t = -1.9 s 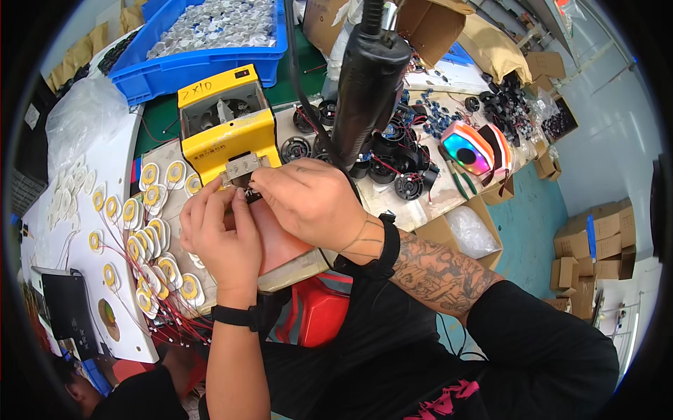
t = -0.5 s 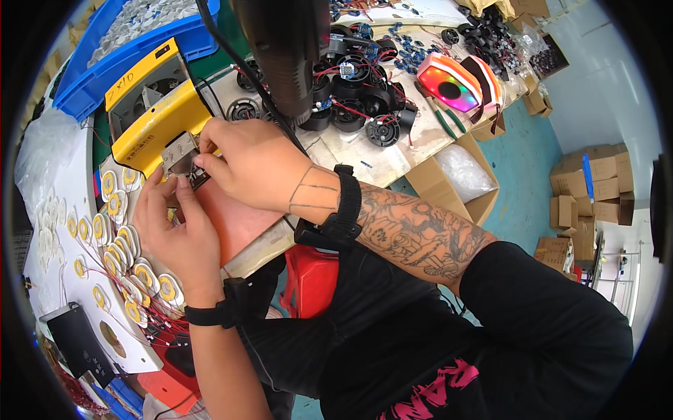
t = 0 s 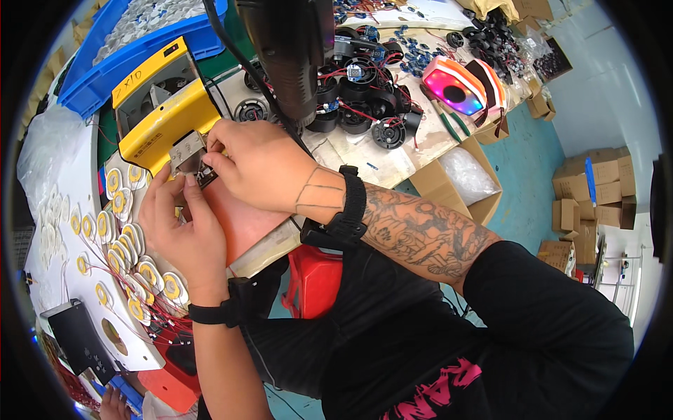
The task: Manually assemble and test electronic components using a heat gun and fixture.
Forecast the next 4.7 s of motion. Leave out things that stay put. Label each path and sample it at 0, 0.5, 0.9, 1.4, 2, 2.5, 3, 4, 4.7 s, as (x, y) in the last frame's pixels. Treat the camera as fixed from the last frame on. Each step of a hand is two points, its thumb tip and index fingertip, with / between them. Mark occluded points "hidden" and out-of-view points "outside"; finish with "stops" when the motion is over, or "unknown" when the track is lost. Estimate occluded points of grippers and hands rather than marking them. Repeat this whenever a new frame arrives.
small hex key: hidden hidden (229, 158) (233, 161) (235, 159) (233, 161) (234, 160) (233, 116) (197, 129)
metal guide plate of the screw feeder: (187, 149) (187, 152) (191, 162) (193, 172) (194, 169) (193, 171) (194, 171) (190, 155) (192, 151)
left hand: (190, 180)/(186, 182) (189, 183)/(187, 187) (191, 194)/(186, 192) (193, 203)/(188, 202) (192, 200)/(186, 200) (191, 201)/(187, 199) (195, 202)/(189, 196) (191, 185)/(188, 188) (195, 184)/(191, 184)
right hand: (212, 160)/(219, 145) (213, 162)/(219, 147) (215, 168)/(223, 156) (214, 177)/(220, 165) (215, 176)/(222, 165) (216, 176)/(222, 165) (217, 175)/(222, 164) (245, 100)/(233, 130) (201, 137)/(199, 122)

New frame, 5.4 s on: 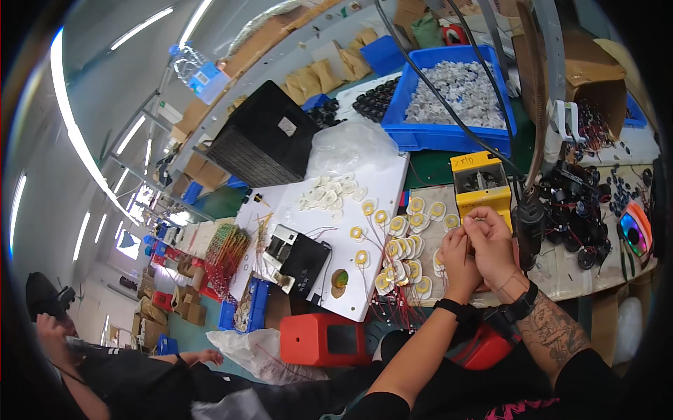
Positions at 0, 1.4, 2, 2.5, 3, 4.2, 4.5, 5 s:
left hand: (480, 243)/(477, 230) (489, 192)/(491, 204) (477, 237)/(476, 235) stops
right hand: (468, 221)/(467, 220) (449, 213)/(452, 209) (491, 213)/(492, 212) (494, 214)/(496, 212) (494, 218)/(499, 214) (499, 215)/(502, 210) (499, 218)/(495, 212) (500, 212)/(495, 209)

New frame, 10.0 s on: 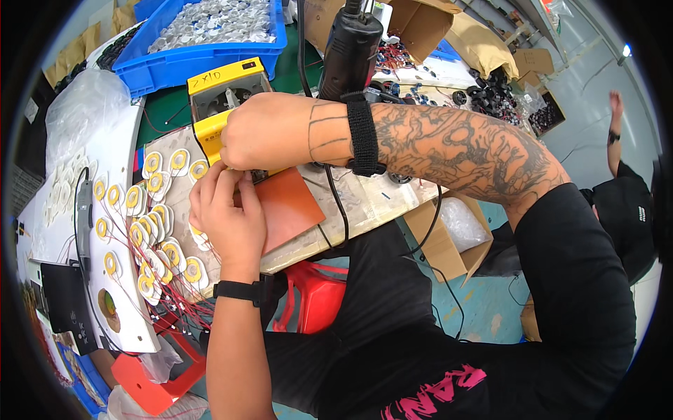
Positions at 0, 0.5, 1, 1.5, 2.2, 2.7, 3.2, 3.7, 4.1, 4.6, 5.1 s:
right hand: (253, 153)/(252, 151) (260, 151)/(255, 144) (256, 138)/(255, 135) (252, 143)/(251, 138) (255, 158)/(248, 144) (254, 141)/(260, 136) (255, 145)/(248, 140) (253, 155)/(254, 139) (261, 137)/(260, 129) (265, 140)/(259, 134) (264, 140)/(255, 137)

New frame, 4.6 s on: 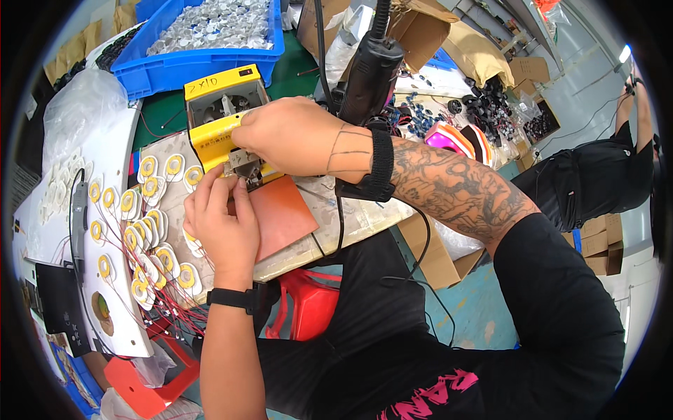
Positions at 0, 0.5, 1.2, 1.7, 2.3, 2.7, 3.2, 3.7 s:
right hand: (260, 148)/(255, 141) (260, 147)/(251, 144) (253, 140)/(246, 131) (250, 153)/(243, 146) (247, 150)/(240, 146) (249, 150)/(242, 146) (243, 171)/(248, 152) (237, 171)/(239, 159)

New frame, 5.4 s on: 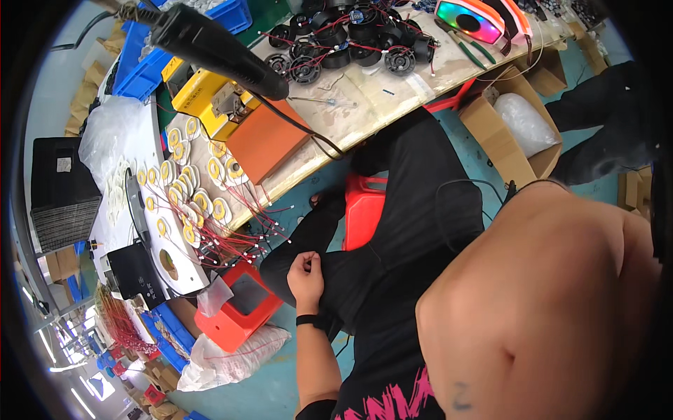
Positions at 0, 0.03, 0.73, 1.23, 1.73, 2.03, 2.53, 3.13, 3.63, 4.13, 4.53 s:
metal guide plate of the screw feeder: (224, 99) (224, 99) (224, 99) (186, 65) (193, 58) (192, 60) (186, 55) (193, 40) hidden hidden hidden
left hand: (315, 256)/(314, 256) (316, 255)/(314, 255) (219, 168)/(215, 164) (229, 116)/(214, 106) (230, 120)/(216, 110) (231, 120)/(216, 108) (226, 117)/(214, 106) (226, 112)/(212, 105) (221, 125)/(213, 118) (281, 251)/(280, 252) (304, 267)/(301, 265)
right hand: (536, 400)/(524, 393) (541, 397)/(530, 390) (241, 129)/(235, 107) (245, 106)/(240, 84) (243, 105)/(242, 88) (243, 105)/(241, 86) (239, 104)/(241, 87) (238, 105)/(240, 80) (324, 119)/(319, 129) unknown

